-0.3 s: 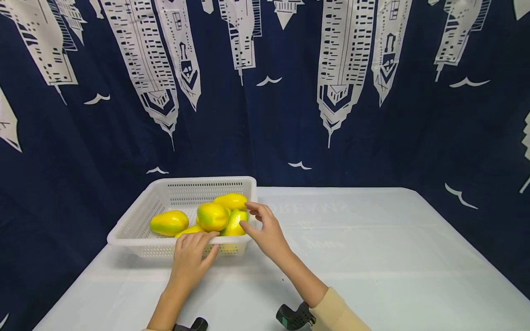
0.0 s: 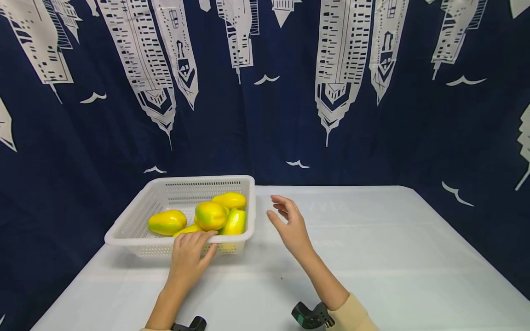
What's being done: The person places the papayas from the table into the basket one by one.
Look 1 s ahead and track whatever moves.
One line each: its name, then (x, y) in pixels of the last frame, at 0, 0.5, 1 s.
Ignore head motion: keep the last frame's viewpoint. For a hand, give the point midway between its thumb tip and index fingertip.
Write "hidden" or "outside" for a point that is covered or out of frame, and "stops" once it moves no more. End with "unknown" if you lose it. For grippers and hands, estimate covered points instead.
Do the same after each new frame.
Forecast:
right hand: (275, 203) (332, 188) (350, 198)

